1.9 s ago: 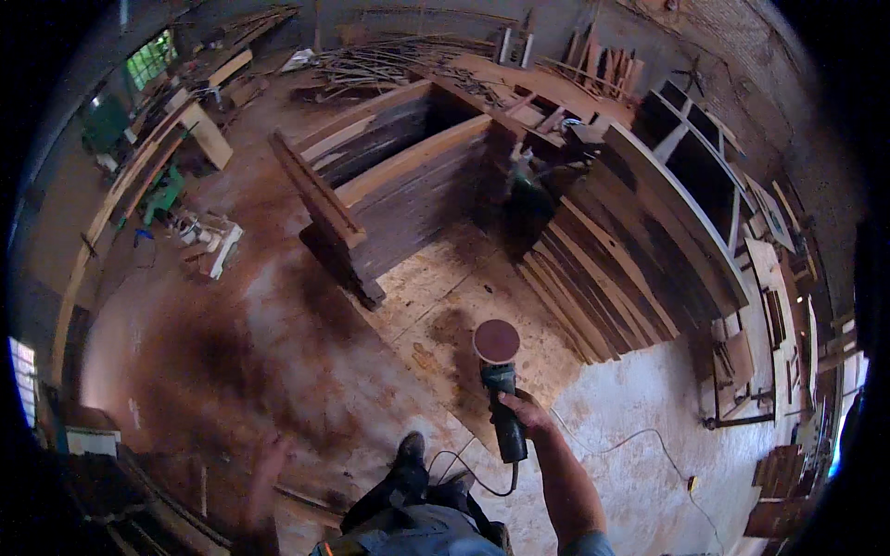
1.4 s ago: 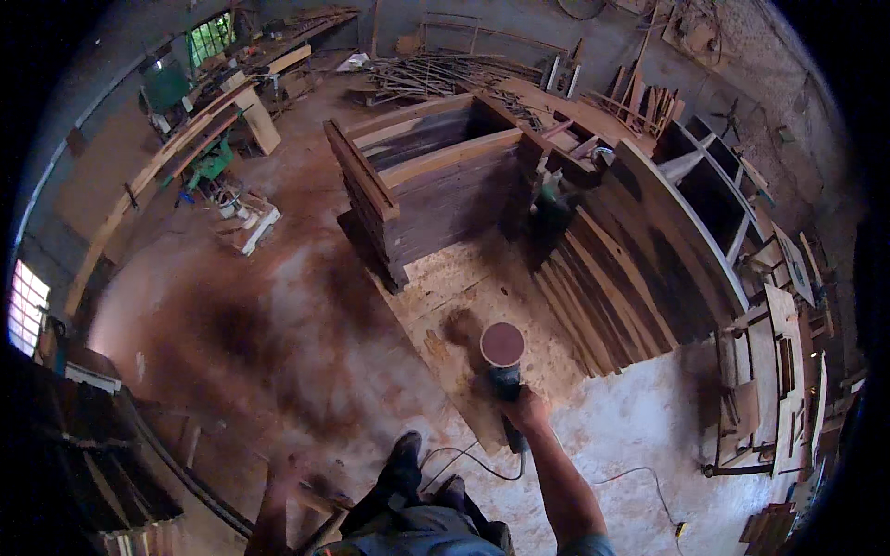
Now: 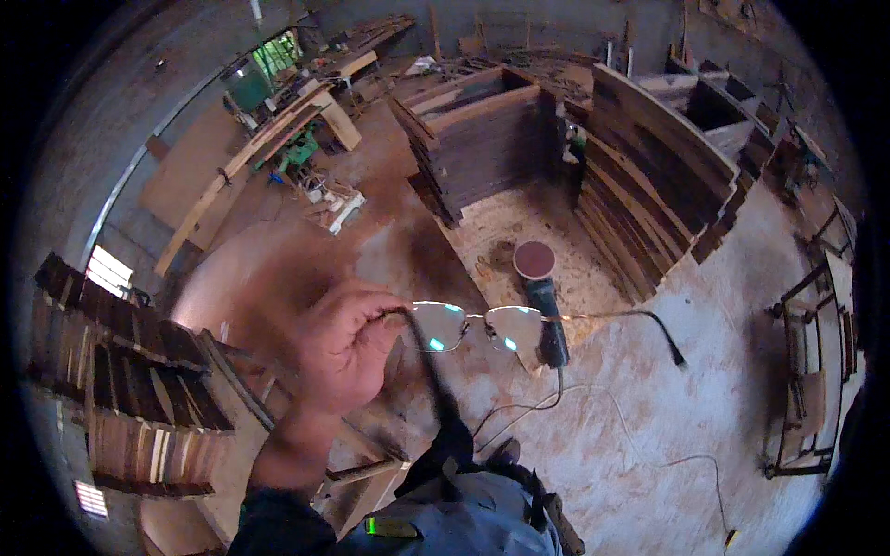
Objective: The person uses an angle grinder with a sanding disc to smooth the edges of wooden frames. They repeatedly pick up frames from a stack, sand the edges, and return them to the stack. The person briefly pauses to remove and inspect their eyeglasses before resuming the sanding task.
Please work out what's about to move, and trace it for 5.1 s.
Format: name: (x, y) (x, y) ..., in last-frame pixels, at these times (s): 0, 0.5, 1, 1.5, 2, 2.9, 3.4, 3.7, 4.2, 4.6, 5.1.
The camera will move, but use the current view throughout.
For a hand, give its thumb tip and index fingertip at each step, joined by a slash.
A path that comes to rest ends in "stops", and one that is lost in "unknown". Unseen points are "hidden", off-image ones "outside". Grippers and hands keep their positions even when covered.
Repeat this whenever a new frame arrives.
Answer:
thin-rimmed eyeglasses: (476, 322) (343, 375) (321, 413) (329, 411) (368, 432) (362, 424) (362, 422) (366, 415) (389, 392) (391, 399) (413, 395)
left hand: (395, 315)/(394, 308) (300, 384)/(294, 378) (298, 439)/(293, 427) (314, 420)/(321, 405) (360, 431)/(381, 434) (346, 426)/(357, 416) (363, 435)/(374, 444) (364, 441)/(371, 450) (348, 423)/(343, 409) (355, 423)/(343, 419) (360, 412)/(342, 412)
right hand: (581, 514)/(572, 525) (596, 457)/(593, 473) (344, 405)/(327, 405) (337, 387)/(324, 392) (366, 410)/(353, 422) (377, 400)/(372, 413) (374, 396)/(369, 398) (380, 387)/(371, 396) (424, 356)/(405, 368) (431, 357)/(405, 371) (425, 393)/(399, 400)

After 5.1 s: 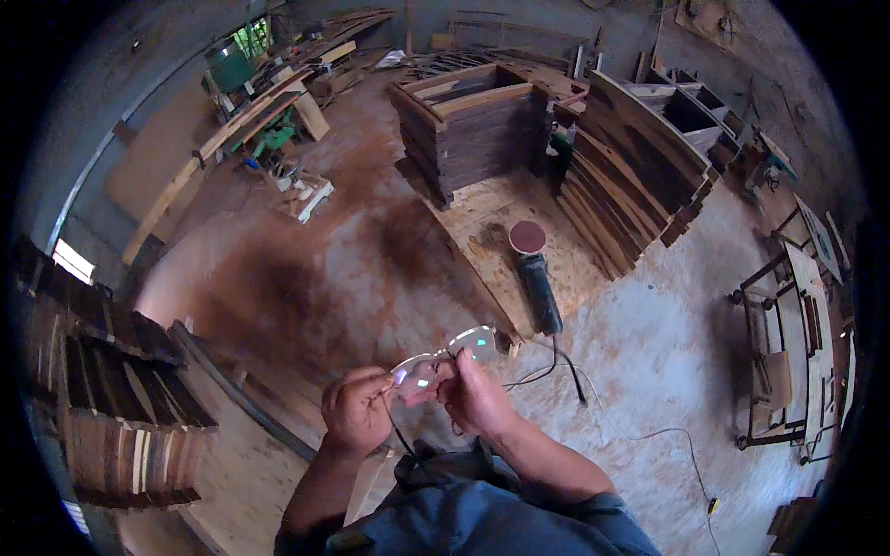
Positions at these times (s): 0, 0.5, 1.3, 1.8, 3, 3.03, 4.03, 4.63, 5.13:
thin-rimmed eyeglasses: (444, 357) (469, 349) (461, 351) (439, 345) (442, 355) (439, 352) (429, 349) (463, 380) (432, 380)
left hand: (394, 380)/(381, 379) (428, 384)/(424, 386) (436, 400)/(428, 403) (415, 395)/(403, 398) (398, 386)/(392, 389) (396, 385)/(390, 387) (377, 377)/(366, 380) (408, 396)/(398, 397) (367, 380)/(364, 375)
right hand: (451, 356)/(422, 368) (451, 354)/(428, 357) (433, 391)/(419, 393) (427, 386)/(418, 386) (434, 391)/(422, 398) (433, 392)/(423, 400) (433, 421)/(430, 427) (478, 360)/(453, 367) (490, 371)/(489, 370)

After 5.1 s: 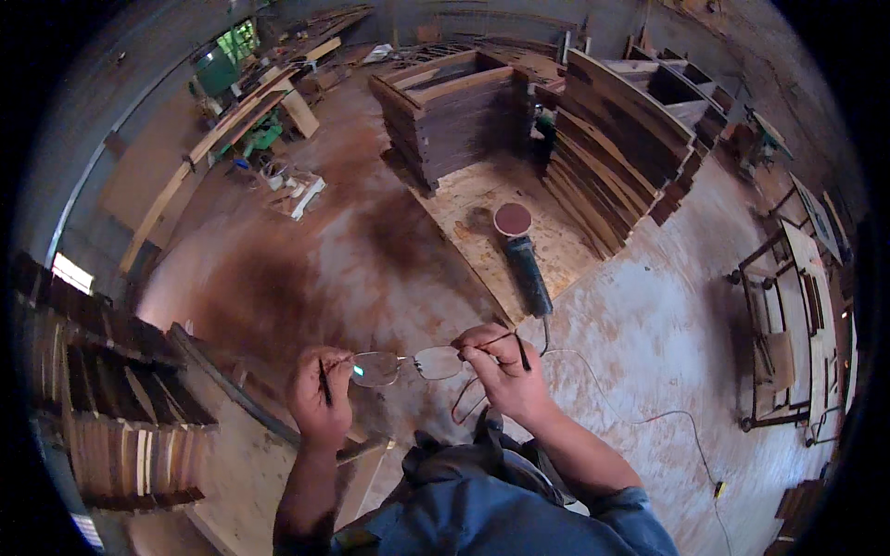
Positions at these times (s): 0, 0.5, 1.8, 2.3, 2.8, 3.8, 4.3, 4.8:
angle grinder with sanding disc: (520, 254) (520, 254) (515, 253) (528, 253) (533, 254) hidden hidden (470, 378)
thin-rimmed eyeglasses: (407, 363) (380, 448) hidden hidden hidden hidden hidden hidden
wooden frame with two crossbars: hidden hidden hidden hidden (72, 430) (75, 430) (76, 438) (139, 494)
left hand: (343, 365)/(339, 359) outside (373, 483)/(368, 483) (435, 546)/(437, 553) (399, 527)/(394, 528) (89, 451)/(74, 440) (90, 459)/(84, 449) (185, 525)/(179, 521)
right hand: (467, 352)/(465, 351) (561, 442)/(550, 427) (519, 276)/(537, 261) (518, 268)/(522, 259) (539, 256)/(534, 268) (487, 406)/(473, 427) (510, 434)/(493, 456) (493, 406)/(469, 411)

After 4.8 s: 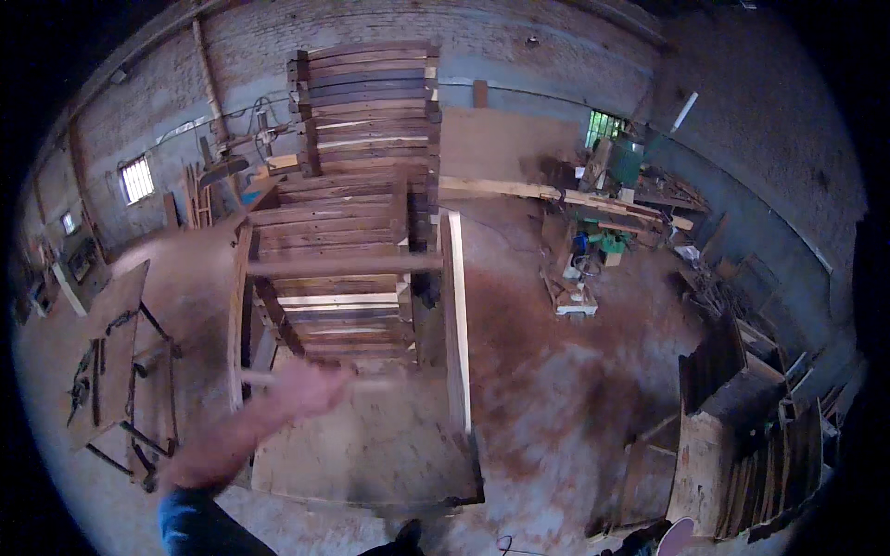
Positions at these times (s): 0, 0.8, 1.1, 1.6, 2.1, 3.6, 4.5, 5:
angle grinder with sanding disc: (651, 539) (674, 547) (656, 538) (598, 510) (583, 505) (557, 526) (554, 537) (571, 535)
wooden frame with two crossbars: (348, 320) (394, 462) stops
left hand: (340, 391)/(338, 381) (406, 498)/(400, 491) (405, 494)/(400, 486) outside/(562, 531) outside/(556, 533) outside outside outside
right hand: outside outside/(628, 555) (647, 554)/(624, 550) (605, 518)/(598, 512) (587, 509)/(574, 501) (555, 537)/(569, 511) (555, 541)/(563, 527) (579, 536)/(576, 526)

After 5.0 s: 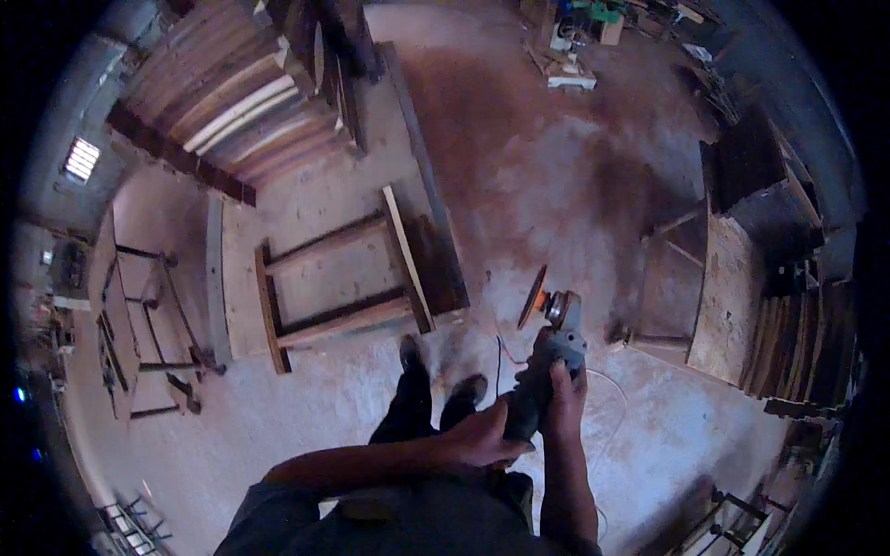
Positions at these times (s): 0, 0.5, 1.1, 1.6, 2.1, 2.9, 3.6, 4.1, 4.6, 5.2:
angle grinder with sanding disc: (551, 356) (514, 342) (460, 349) (468, 347) (461, 311) (388, 269) (309, 286) (335, 346) (330, 341) (305, 287)
left hand: (527, 449)/(515, 405) (510, 437)/(512, 396) (283, 366)/(270, 361) (287, 365)/(292, 371) (287, 365)/(294, 371) (313, 362)/(321, 370) (316, 378)/(324, 372) (314, 391)/(327, 387) (325, 418)/(333, 413) (324, 429)/(330, 423)
right hand: (559, 361)/(556, 344) (531, 345)/(499, 344) (442, 364)/(466, 352) (446, 362)/(471, 355) (444, 324)/(460, 321) (373, 277)/(391, 275) (295, 299)/(316, 292) (330, 366)/(341, 343) (326, 365)/(331, 343) (297, 303)/(313, 288)

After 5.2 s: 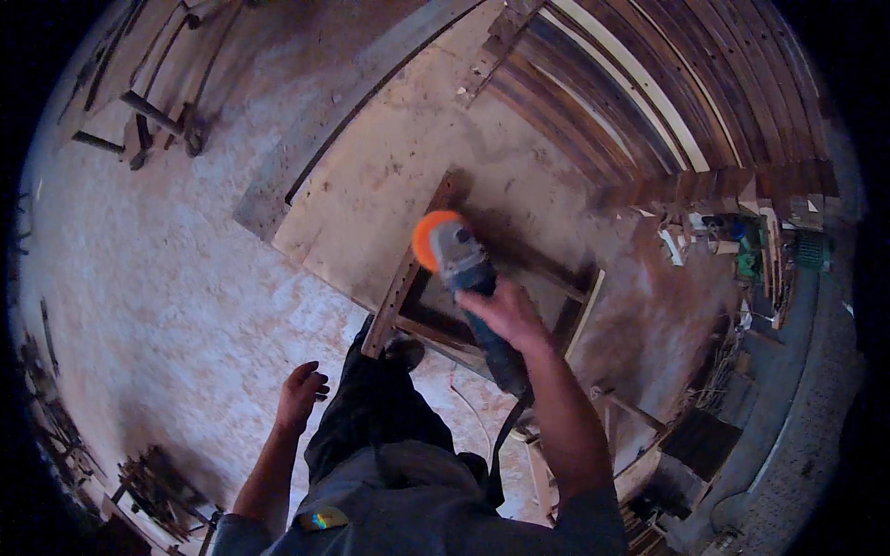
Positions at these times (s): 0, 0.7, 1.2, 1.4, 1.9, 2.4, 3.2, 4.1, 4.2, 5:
angle grinder with sanding disc: (471, 282) (589, 403) (577, 473) (568, 472) (555, 462) (508, 427) (561, 352) (489, 297) (482, 289) (463, 255)
wooden frame with two crossbars: (484, 292) (487, 300) (502, 298) (523, 292) (457, 274) (450, 282) (452, 285) (473, 286) (471, 285) (466, 278)
left hand: (317, 377)/(317, 365) (465, 366)/(470, 350) (473, 347)/(486, 328) (519, 307)/(553, 288) (485, 246)/(500, 235) (362, 260)/(361, 233) (337, 306)/(337, 276) (343, 318)/(343, 315) (342, 321)/(344, 319) (343, 333)/(349, 327)
right hand: (458, 297)/(468, 281) (590, 420)/(581, 404) (577, 486)/(566, 473) (566, 484)/(555, 472) (541, 475)/(542, 460) (497, 438)/(502, 428) (556, 353)/(550, 352) (479, 309)/(480, 303) (471, 302)/(472, 296) (448, 263)/(456, 259)

